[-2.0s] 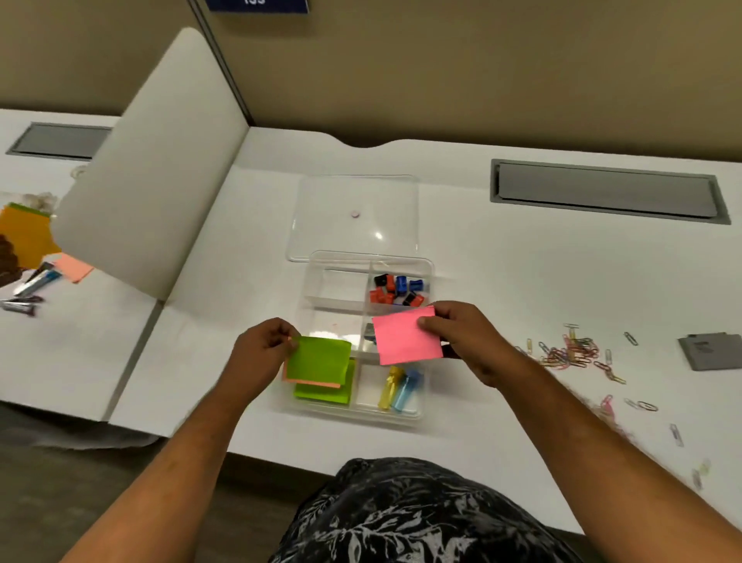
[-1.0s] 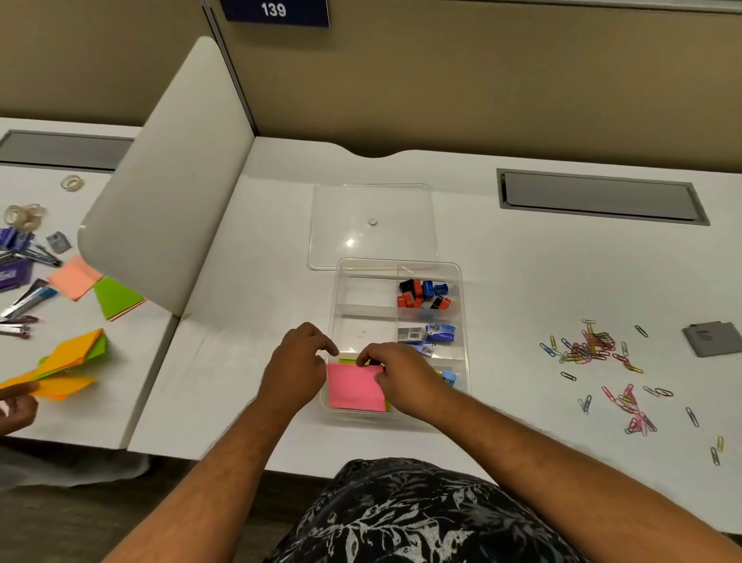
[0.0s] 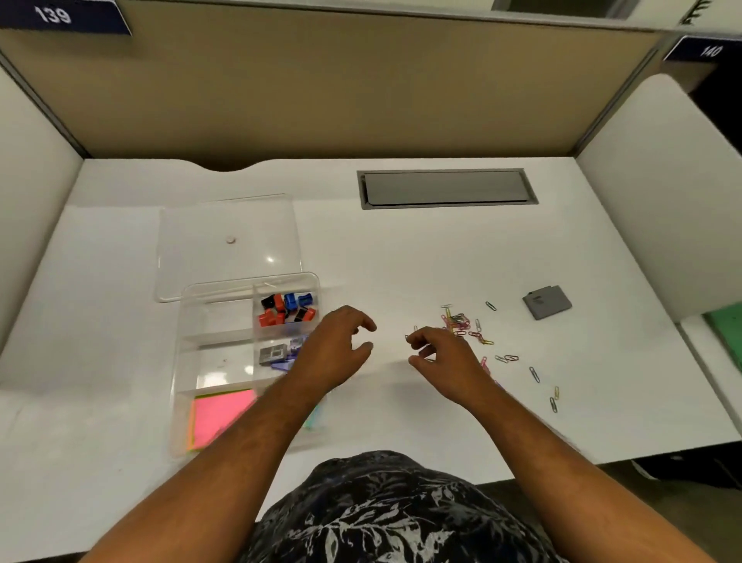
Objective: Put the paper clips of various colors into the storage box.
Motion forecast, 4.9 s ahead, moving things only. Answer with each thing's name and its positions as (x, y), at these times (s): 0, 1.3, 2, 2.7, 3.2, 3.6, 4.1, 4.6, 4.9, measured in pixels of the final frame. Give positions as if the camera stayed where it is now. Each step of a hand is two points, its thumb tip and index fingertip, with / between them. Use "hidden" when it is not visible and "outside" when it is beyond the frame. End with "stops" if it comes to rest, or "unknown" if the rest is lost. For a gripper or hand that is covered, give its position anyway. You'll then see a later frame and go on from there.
colorful paper clips: (463, 327) (451, 330) (260, 342) (226, 362) (226, 362) (466, 356) (474, 361) (462, 351) (458, 343)
left hand: (371, 344)/(375, 328) (445, 332)/(444, 330) (249, 345)/(248, 343) (210, 356)/(220, 344) (401, 366)/(404, 345) (476, 405)/(456, 332) (475, 367)/(461, 322) (449, 375)/(442, 341) (453, 351)/(449, 319)
right hand: (412, 361)/(408, 346) (464, 327)/(464, 327) (278, 340)/(277, 336) (267, 343)/(256, 330) (419, 346)/(410, 341) (524, 375)/(531, 355) (520, 371)/(512, 356) (493, 388)/(501, 347) (482, 357)/(485, 328)

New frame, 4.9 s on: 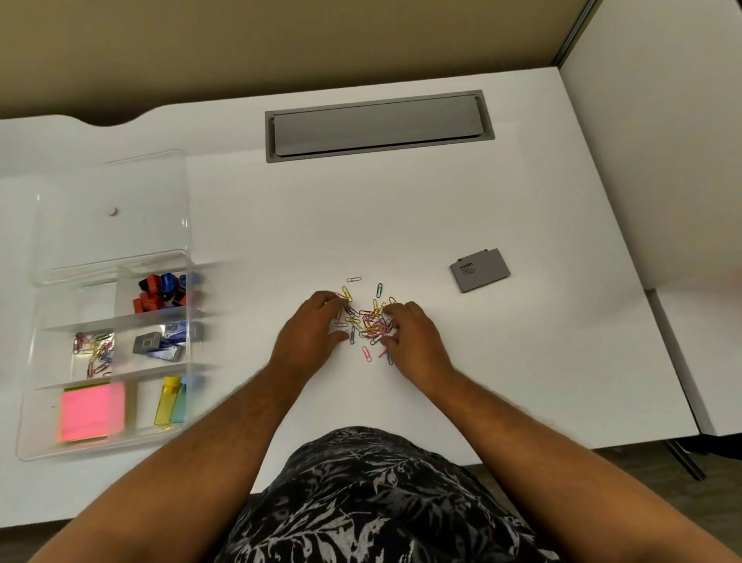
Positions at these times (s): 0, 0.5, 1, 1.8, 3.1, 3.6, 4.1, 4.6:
colorful paper clips: (368, 322) (361, 320) (341, 322) (153, 352) (97, 348) stops
left hand: (346, 336)/(345, 299) (363, 338)/(362, 309) (317, 328)/(320, 323) (80, 367)/(77, 360) (108, 378)/(112, 373) (168, 441)/(173, 433) (238, 488)/(232, 479) (251, 447)/(249, 448)
right hand: (380, 342)/(389, 307) (372, 328)/(375, 320) (347, 324)/(345, 320) (151, 367)/(156, 359) (252, 378)/(241, 378) (300, 422)/(290, 420) (309, 415)/(307, 410) (356, 356)/(347, 353)

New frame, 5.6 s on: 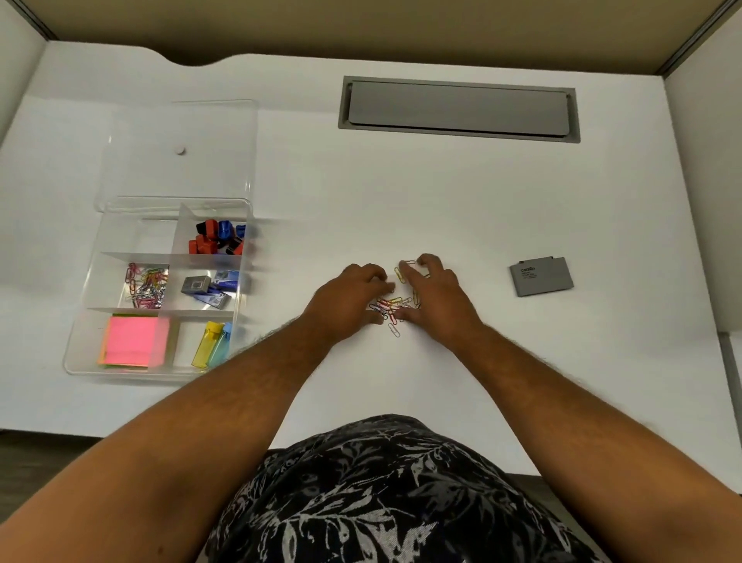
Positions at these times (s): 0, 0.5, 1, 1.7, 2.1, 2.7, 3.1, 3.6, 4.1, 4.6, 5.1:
colorful paper clips: (390, 308) (391, 306) (274, 292) (169, 282) (146, 285) (146, 285) (146, 285) (146, 285) (146, 285) (146, 285) (163, 284)
left hand: (381, 317)/(391, 288) (375, 305)/(378, 309) (220, 296)/(222, 296) (116, 278)/(117, 274) (191, 272)/(196, 265) (403, 333)/(390, 277) (396, 309)/(392, 285) (389, 311)/(397, 308) (357, 302)/(359, 298) (214, 292)/(213, 284) (108, 280)/(105, 265)
right hand: (398, 314)/(403, 270) (401, 309)/(399, 309) (257, 297)/(259, 295) (135, 266)/(145, 273) (232, 279)/(231, 274) (431, 307)/(424, 280) (424, 327)/(431, 290) (411, 310)/(413, 313) (418, 296)/(416, 298) (276, 272)/(275, 274) (137, 279)/(128, 272)

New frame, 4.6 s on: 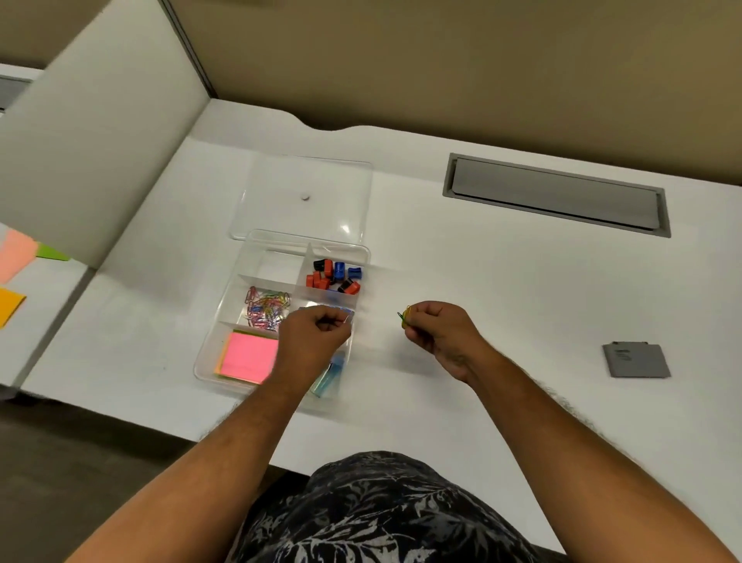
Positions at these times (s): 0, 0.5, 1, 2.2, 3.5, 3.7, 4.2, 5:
left hand: (342, 327)/(342, 320) (245, 301)/(245, 287) (317, 317)/(321, 312) (462, 352)/(461, 351) (472, 360)/(458, 356) (456, 361)/(448, 363) (435, 328)/(436, 324) (391, 325)/(395, 321)
right hand: (399, 318)/(398, 320) (272, 304)/(265, 297) (393, 340)/(385, 328) (481, 354)/(487, 352) (492, 360)/(495, 359) (484, 352)/(482, 348) (477, 346)/(479, 346) (473, 341)/(477, 342)

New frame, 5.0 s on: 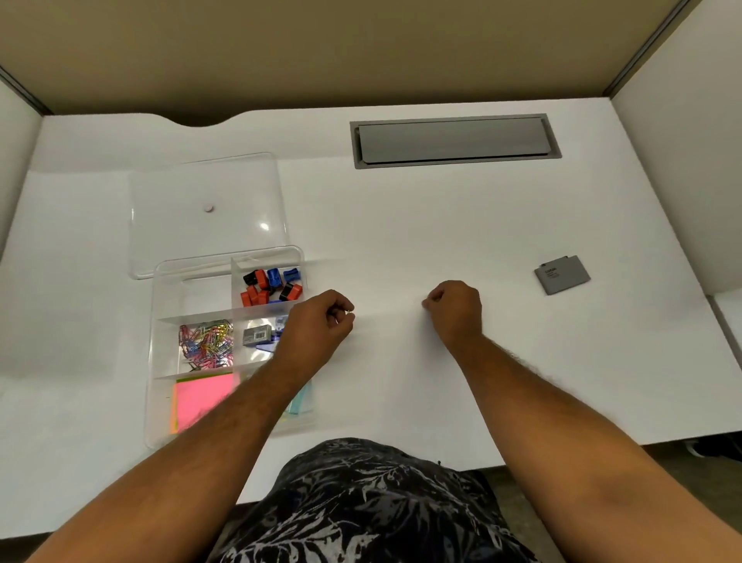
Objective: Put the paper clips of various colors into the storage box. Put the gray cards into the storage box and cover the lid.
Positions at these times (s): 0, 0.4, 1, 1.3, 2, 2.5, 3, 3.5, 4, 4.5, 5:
colorful paper clips: (206, 345) (206, 345) (225, 338) (214, 343) (205, 345) stops
gray and purple cards: (561, 275) (561, 275) (561, 275) (561, 275) (561, 275) (561, 275) (549, 277) (485, 263) (306, 292) (193, 294) (199, 301)
left hand: (347, 318)/(350, 313) (317, 319)/(317, 313) (197, 332)/(189, 332) (176, 343)/(182, 334) (317, 305)/(317, 296) (495, 285)/(495, 274) (533, 275)/(528, 268) (496, 249)/(484, 253) (295, 284)/(292, 277) (166, 286)/(162, 277) (168, 292)/(164, 286)
right hand: (428, 304)/(431, 304) (430, 298)/(434, 299) (212, 331)/(212, 329) (208, 333)/(196, 328) (347, 303)/(344, 300) (532, 275)/(529, 268) (565, 284)/(567, 264) (492, 263)/(497, 252) (331, 289)/(332, 261) (215, 279)/(214, 275) (206, 285)/(210, 278)

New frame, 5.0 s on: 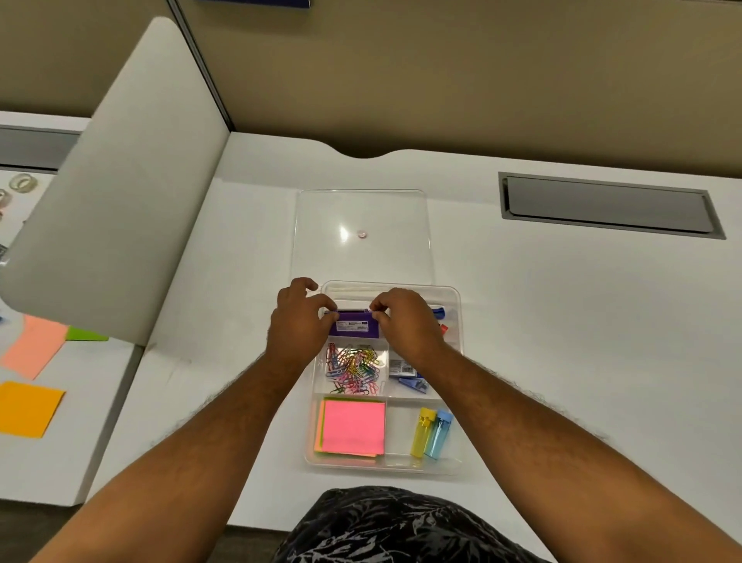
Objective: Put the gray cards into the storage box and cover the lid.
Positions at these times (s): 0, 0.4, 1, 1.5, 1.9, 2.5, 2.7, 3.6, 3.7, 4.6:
clear plastic lid: (362, 236) (362, 236) (361, 237) (396, 181) (396, 298) (391, 363) (394, 370) (389, 371) stops
left hand: (337, 312)/(330, 306) (315, 271)/(308, 268) (299, 263)/(292, 249) (318, 208)/(329, 182) (336, 356)/(362, 344) (326, 463)/(364, 448) (346, 484)/(365, 464) (356, 393)/(320, 354) (358, 393)/(322, 352) (374, 346)/(346, 296)
right hand: (370, 312)/(372, 306) (403, 274)/(401, 272) (439, 263)/(433, 255) (461, 200)/(439, 215) (462, 317)/(459, 307) (452, 403)/(469, 372) (465, 411)/(474, 377) (424, 423)/(470, 370) (419, 426)/(469, 370) (405, 381)/(452, 306)

